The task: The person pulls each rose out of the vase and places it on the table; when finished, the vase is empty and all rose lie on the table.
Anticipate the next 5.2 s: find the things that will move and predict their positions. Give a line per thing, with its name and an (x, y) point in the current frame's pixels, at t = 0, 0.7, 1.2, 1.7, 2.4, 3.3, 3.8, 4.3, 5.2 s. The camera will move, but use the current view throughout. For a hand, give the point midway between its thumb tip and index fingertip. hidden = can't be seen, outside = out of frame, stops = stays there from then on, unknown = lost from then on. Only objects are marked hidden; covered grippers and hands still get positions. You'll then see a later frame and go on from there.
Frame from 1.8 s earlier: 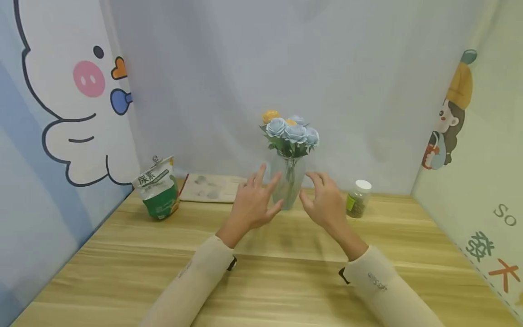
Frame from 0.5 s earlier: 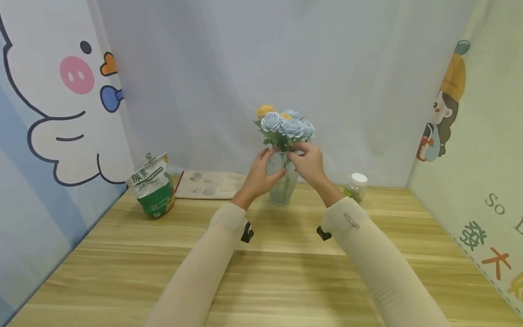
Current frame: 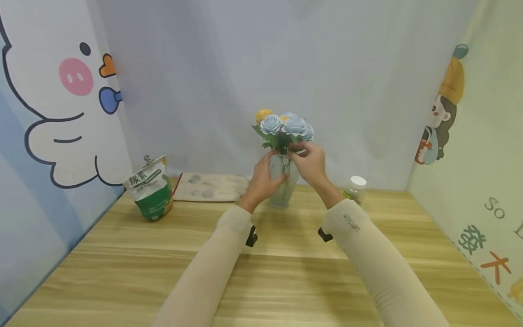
light blue rose: (295, 128) (301, 122) (304, 114) (309, 106) (326, 88) (378, 83) (386, 111) (377, 141) (381, 172)
right hand: (285, 150) (289, 143) (290, 135) (295, 128) (305, 111) (345, 113) (347, 141) (349, 172) (364, 202)

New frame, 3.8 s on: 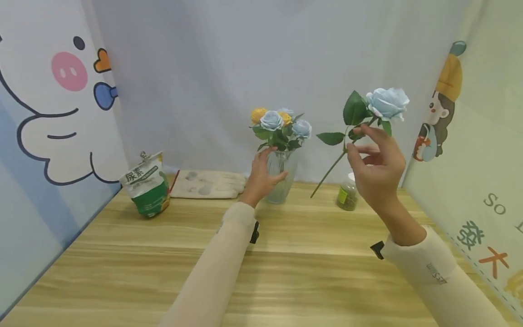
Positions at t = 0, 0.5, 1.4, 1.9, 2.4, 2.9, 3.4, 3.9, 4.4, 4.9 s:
light blue rose: (385, 107) (375, 137) (379, 169) (382, 182) (379, 192) (372, 203) (369, 208) stops
right hand: (345, 137) (347, 169) (361, 199) (369, 207) (370, 213) (369, 223) (368, 227) (370, 229) (368, 227) (373, 223)

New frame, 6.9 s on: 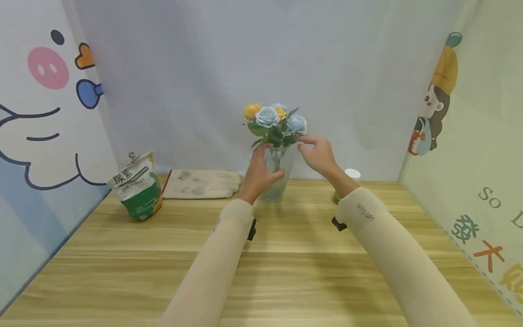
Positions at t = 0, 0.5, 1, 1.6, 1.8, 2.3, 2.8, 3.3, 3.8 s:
light blue rose: (297, 125) (295, 123) (297, 121) (313, 104) (318, 98) (314, 90) (333, 76) (363, 58) (355, 53)
right hand: (292, 144) (289, 140) (289, 139) (298, 124) (300, 118) (295, 113) (308, 102) (327, 86) (325, 95)

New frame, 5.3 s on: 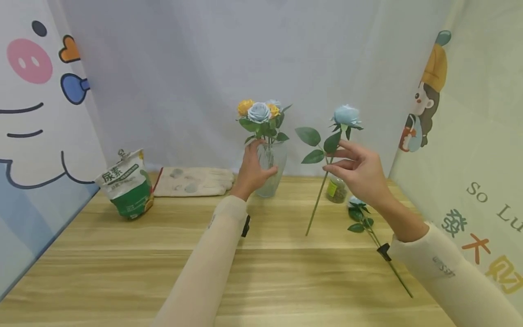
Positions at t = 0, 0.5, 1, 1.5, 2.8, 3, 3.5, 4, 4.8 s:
light blue rose: (346, 118) (342, 125) (340, 129) (341, 145) (339, 194) (339, 195) (339, 199) (339, 200) (333, 201)
right hand: (321, 156) (322, 165) (321, 171) (326, 186) (344, 225) (344, 226) (345, 228) (343, 227) (340, 228)

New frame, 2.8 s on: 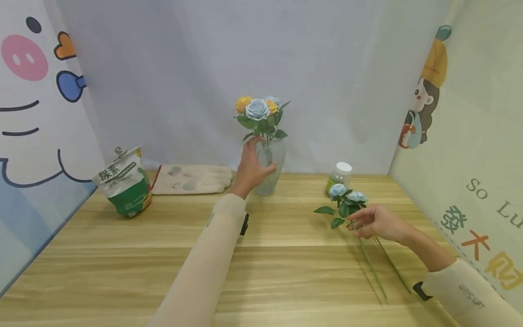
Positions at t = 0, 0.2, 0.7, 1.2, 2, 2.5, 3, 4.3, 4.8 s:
right hand: (343, 222) (343, 223) (344, 226) (342, 225) (339, 225) (340, 219) (336, 207) (297, 192) (284, 171)

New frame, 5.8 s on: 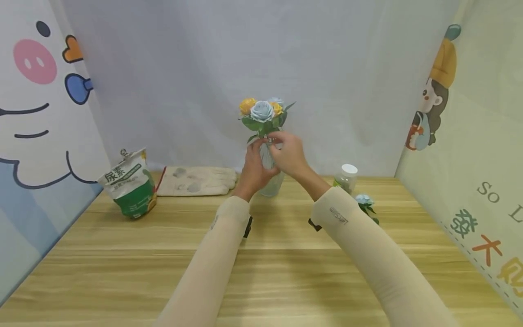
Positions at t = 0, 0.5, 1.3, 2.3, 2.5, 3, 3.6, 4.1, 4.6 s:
light blue rose: (261, 112) (262, 112) (270, 101) (346, 38) (348, 37) (363, 48) (349, 61) (334, 56) (332, 80)
right hand: (266, 143) (261, 140) (266, 134) (303, 86) (305, 90) (311, 94) (315, 98) (311, 106) (309, 128)

